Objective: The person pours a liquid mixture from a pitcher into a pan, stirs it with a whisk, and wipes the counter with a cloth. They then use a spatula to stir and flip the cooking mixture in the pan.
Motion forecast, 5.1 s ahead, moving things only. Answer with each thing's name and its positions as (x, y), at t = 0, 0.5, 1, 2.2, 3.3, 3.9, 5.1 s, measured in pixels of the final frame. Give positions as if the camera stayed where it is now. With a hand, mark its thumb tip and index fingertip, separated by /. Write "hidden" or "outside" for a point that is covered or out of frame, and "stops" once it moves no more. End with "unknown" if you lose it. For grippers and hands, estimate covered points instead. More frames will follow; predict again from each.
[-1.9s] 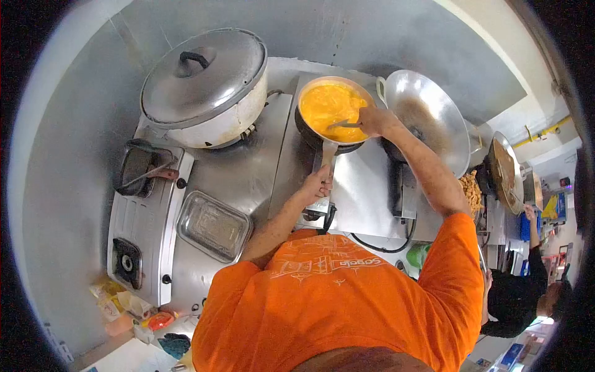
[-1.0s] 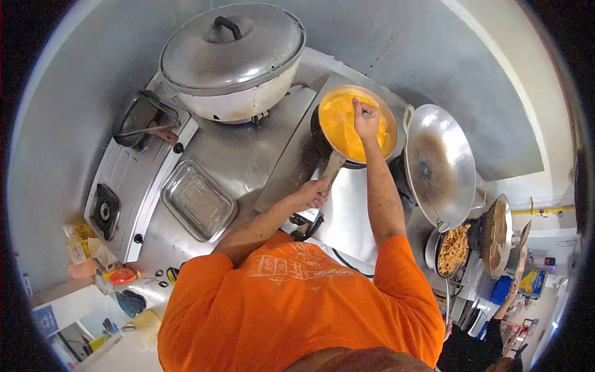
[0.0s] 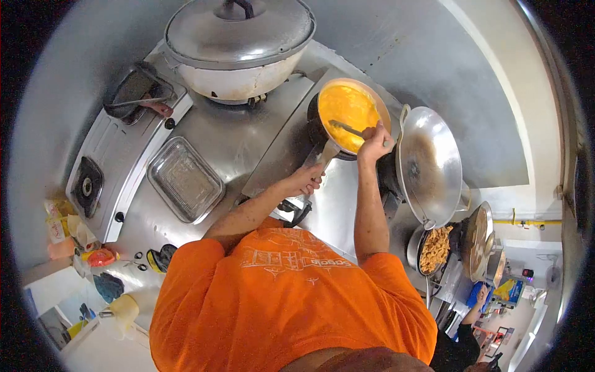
dark slotted spatula: (353, 131) (365, 112) (370, 143) (374, 137) (368, 112) (369, 138) (381, 137)
right hand: (379, 123)/(372, 136) (384, 109)/(378, 115) (396, 137)/(391, 152) (397, 129)/(393, 142) (377, 104)/(376, 112) (399, 124)/(393, 131) (407, 129)/(405, 139)

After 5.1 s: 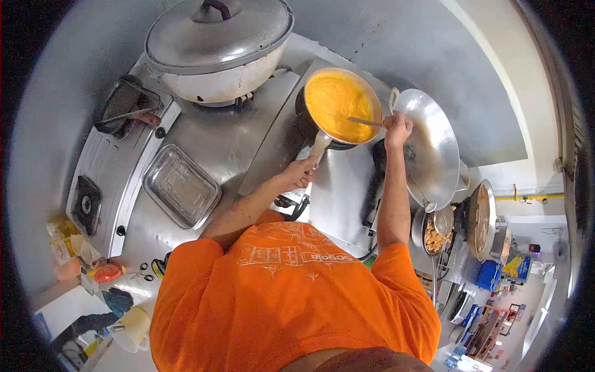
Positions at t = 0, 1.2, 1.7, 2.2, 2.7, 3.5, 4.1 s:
dark slotted spatula: (371, 123) (371, 116) (342, 109) (362, 101) (355, 127) (368, 123) (345, 106)
right hand: (396, 112)/(395, 122) (392, 108)/(390, 112) (372, 108)/(370, 119) (379, 94)/(376, 98) (385, 116)/(383, 128) (389, 115)/(383, 125) (355, 102)/(354, 113)

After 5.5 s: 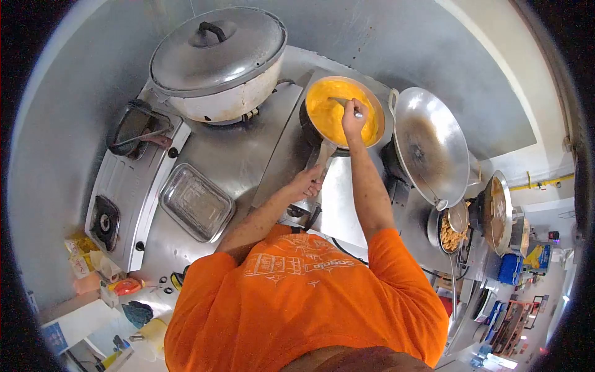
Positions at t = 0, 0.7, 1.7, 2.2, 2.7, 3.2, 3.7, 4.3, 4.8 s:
dark slotted spatula: (343, 103) (371, 140) (346, 132) (339, 106) (367, 103) (356, 131) (342, 102) (359, 113) (370, 137)
right hand: (352, 101)/(350, 111) (394, 133)/(392, 140) (391, 136)/(389, 141) (369, 109)/(358, 113) (399, 88)/(387, 98) (419, 121)/(401, 129) (368, 101)/(360, 111) (376, 104)/(369, 108) (393, 123)/(387, 131)

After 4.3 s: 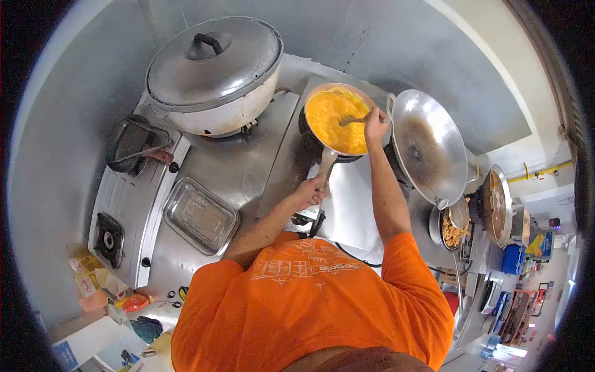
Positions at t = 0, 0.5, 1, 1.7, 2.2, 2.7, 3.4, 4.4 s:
frying pan with wooden handle: (341, 120) (343, 120) (342, 121) (341, 121) (339, 121) (340, 120) (341, 120) (356, 125)
dark slotted spatula: (358, 120) (370, 143) (364, 121) (378, 138) (368, 114) (366, 119) (346, 109) (367, 154)
right hand: (374, 110)/(368, 115) (392, 128)/(387, 136) (376, 115)/(371, 122) (389, 98)/(388, 112) (376, 106)/(378, 110) (378, 128)/(378, 128) (361, 121)/(360, 116) (377, 161)/(379, 155)

